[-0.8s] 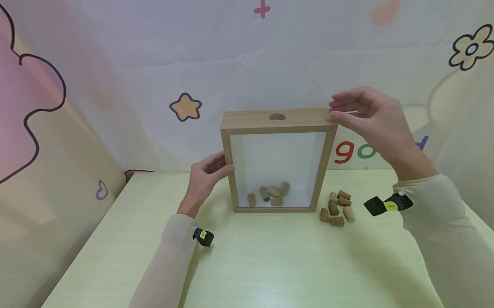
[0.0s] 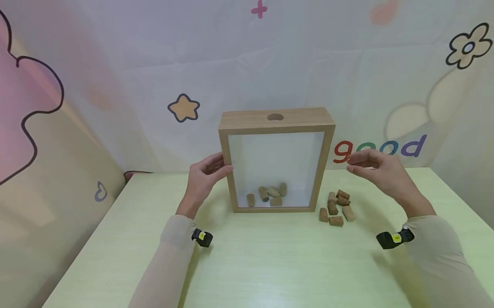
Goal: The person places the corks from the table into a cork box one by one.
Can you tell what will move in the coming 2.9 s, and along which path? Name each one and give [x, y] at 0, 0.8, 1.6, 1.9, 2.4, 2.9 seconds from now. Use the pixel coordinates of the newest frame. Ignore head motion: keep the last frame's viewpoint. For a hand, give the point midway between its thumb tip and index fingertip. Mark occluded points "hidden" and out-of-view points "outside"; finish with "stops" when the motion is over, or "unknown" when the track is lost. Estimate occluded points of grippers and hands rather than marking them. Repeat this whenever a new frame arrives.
brown cork: [343, 194] [343, 194] [343, 188] [343, 173] [354, 140] [341, 96]
right hand: [344, 164] [335, 186] [338, 182] [339, 170] [352, 138] [339, 98]

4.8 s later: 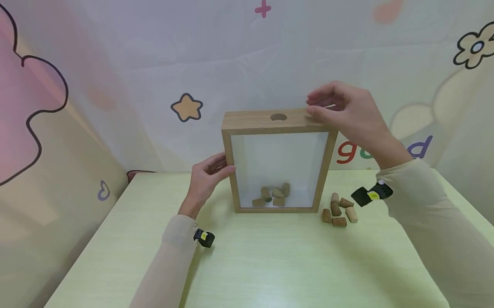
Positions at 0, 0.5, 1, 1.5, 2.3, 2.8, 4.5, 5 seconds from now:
dark brown cork: [347, 203] [347, 203] [347, 203] [347, 203] [347, 201] [348, 170] [280, 109] [278, 112]
right hand: [307, 109] [353, 136] [348, 164] [342, 188] [340, 193] [344, 167] [282, 110] [281, 114]

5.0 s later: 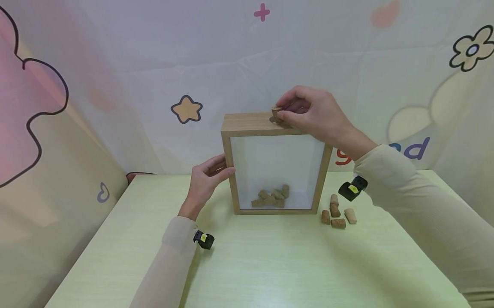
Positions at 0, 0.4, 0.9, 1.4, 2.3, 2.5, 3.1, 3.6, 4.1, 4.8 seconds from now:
dark brown cork: [277, 114] [247, 200] stops
tan cork: [334, 199] [334, 199] [334, 199] [334, 199] [334, 199] [334, 199] [334, 198] [333, 200] [336, 196] [360, 118]
right hand: [280, 115] [281, 116] [322, 110] [348, 144] [336, 185] [335, 189] [329, 192] [329, 195] [333, 189] [357, 119]

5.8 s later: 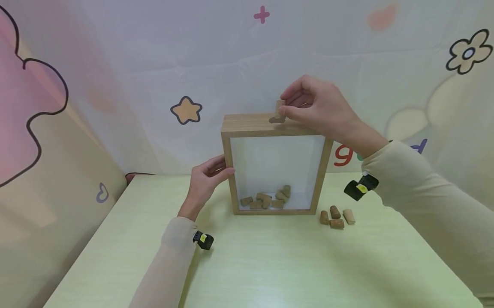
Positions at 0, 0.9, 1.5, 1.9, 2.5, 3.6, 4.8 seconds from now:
pale beige cork: [349, 216] [349, 216] [349, 216] [349, 216] [349, 216] [348, 211] [343, 108]

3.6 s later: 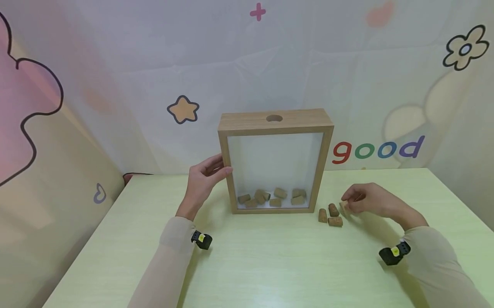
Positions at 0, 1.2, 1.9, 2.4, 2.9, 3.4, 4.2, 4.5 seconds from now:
pale beige cork: [346, 209] [339, 106] [281, 110] [272, 114] [285, 203] stops
right hand: [340, 201] [337, 108] [284, 109] [275, 115] [280, 116] [323, 117] [340, 167] [333, 180]

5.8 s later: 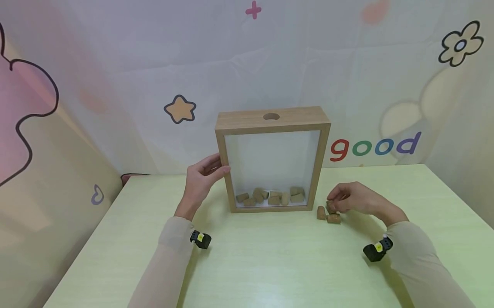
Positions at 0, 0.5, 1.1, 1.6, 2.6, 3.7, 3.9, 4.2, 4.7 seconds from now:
dark brown cork: [331, 206] [332, 183] [344, 121] [302, 101] [262, 192] hidden hidden hidden hidden
right hand: [327, 200] [328, 179] [340, 123] [302, 103] [274, 114] [335, 161] [333, 174] [329, 191] [326, 211]

